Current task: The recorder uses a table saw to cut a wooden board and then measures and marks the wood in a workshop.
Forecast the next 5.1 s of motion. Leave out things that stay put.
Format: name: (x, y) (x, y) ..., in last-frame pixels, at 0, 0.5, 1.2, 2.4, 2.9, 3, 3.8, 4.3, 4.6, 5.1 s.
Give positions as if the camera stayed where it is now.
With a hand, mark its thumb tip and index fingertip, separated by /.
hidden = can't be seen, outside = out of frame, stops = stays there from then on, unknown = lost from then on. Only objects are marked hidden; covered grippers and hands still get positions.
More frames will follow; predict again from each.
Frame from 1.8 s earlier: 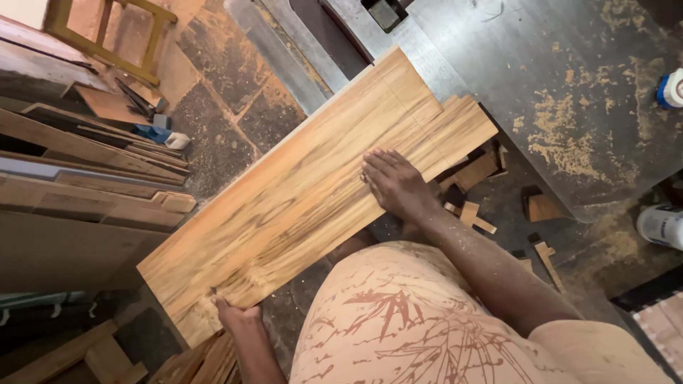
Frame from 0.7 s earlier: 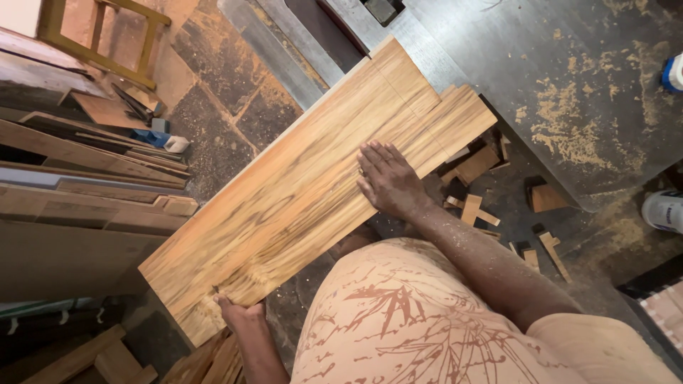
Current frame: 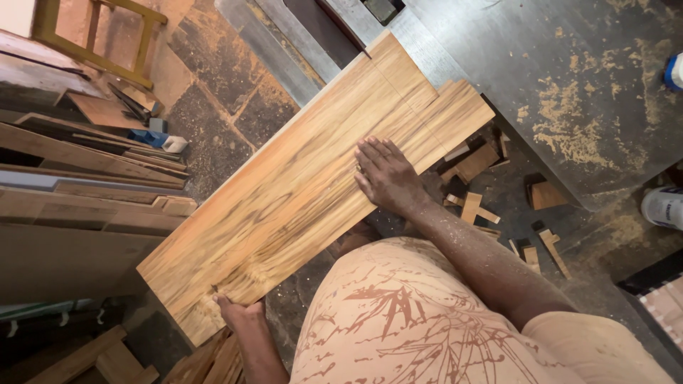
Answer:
wide wooden board with dark streaked grain: (307, 190) (301, 189) (286, 193) (277, 191) (276, 189) (276, 189) (271, 183) (270, 179) stops
left hand: (212, 297)/(223, 275) (212, 290)/(221, 272) (211, 291)/(220, 270) (210, 286)/(219, 269) (208, 286)/(217, 265) (208, 285)/(218, 266) (203, 279)/(213, 258) (201, 278)/(212, 258) (200, 274)/(211, 259) (198, 272)/(211, 257)
right hand: (357, 176)/(358, 150) (356, 172)/(356, 147) (354, 167)/(352, 143) (350, 158)/(347, 136) (348, 156)/(346, 133) (348, 155)/(346, 132) (344, 149)/(342, 127) (340, 145)/(338, 124) stops

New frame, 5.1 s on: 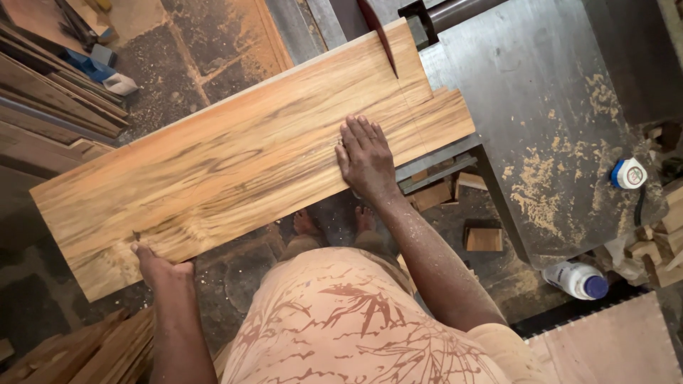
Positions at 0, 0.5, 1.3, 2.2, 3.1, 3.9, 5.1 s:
wide wooden board with dark streaked grain: (252, 158) (251, 157) (247, 149) (248, 142) (232, 141) (232, 134) (232, 124)
left hand: (131, 245)/(149, 230) (131, 242)/(147, 226) (127, 239)/(145, 226) (125, 229)/(143, 215) (122, 222)/(142, 212) (120, 216)/(139, 202) (117, 210)/(131, 188)
right hand: (340, 147)/(344, 125) (338, 145)/(342, 123) (335, 138)/(339, 116) (333, 129)/(336, 108) (329, 120)/(333, 99) (328, 115)/(331, 93) (324, 105)/(328, 84)

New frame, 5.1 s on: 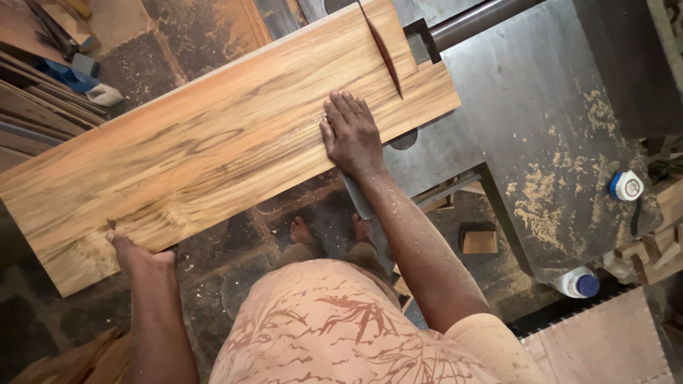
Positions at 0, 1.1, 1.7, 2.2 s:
wide wooden board with dark streaked grain: (227, 142) (226, 133) (227, 129) (225, 125)
left hand: (106, 235)/(121, 210) (101, 226)/(121, 203) (103, 222)/(120, 201) (101, 217)/(111, 195)
right hand: (324, 123)/(328, 101) (320, 113)/(324, 92) (320, 110)/(324, 87) (318, 105)/(321, 83)

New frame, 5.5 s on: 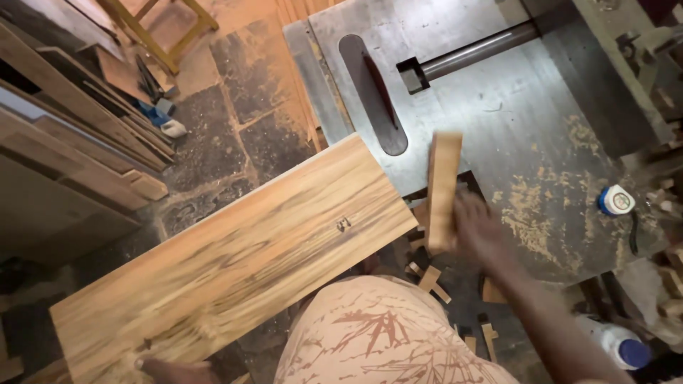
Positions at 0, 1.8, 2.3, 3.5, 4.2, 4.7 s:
wide wooden board with dark streaked grain: (235, 272) (215, 248) outside outside outside outside
narrow wooden offcut strip: (444, 192) hidden (507, 237) stops
left hand: (146, 351)/(151, 335) (245, 383)/(252, 366) outside (283, 379)/(290, 363) (292, 346)/(297, 330) (315, 374)/(322, 358)
right hand: (448, 242)/(457, 198) (141, 381)/(122, 372) outside outside outside outside

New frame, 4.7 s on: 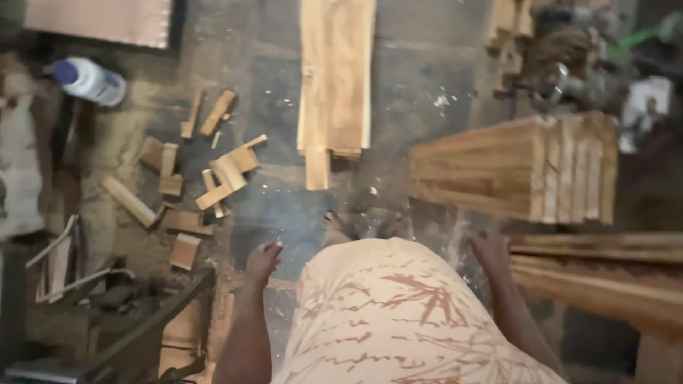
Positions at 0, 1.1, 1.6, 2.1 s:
brown wooden board with pale edge and stepped end: (335, 77) (344, 60) (337, 57) (298, 104)
right hand: (469, 234)/(478, 229) (371, 122)/(385, 120) (363, 108)/(366, 120) (332, 154)/(346, 159)

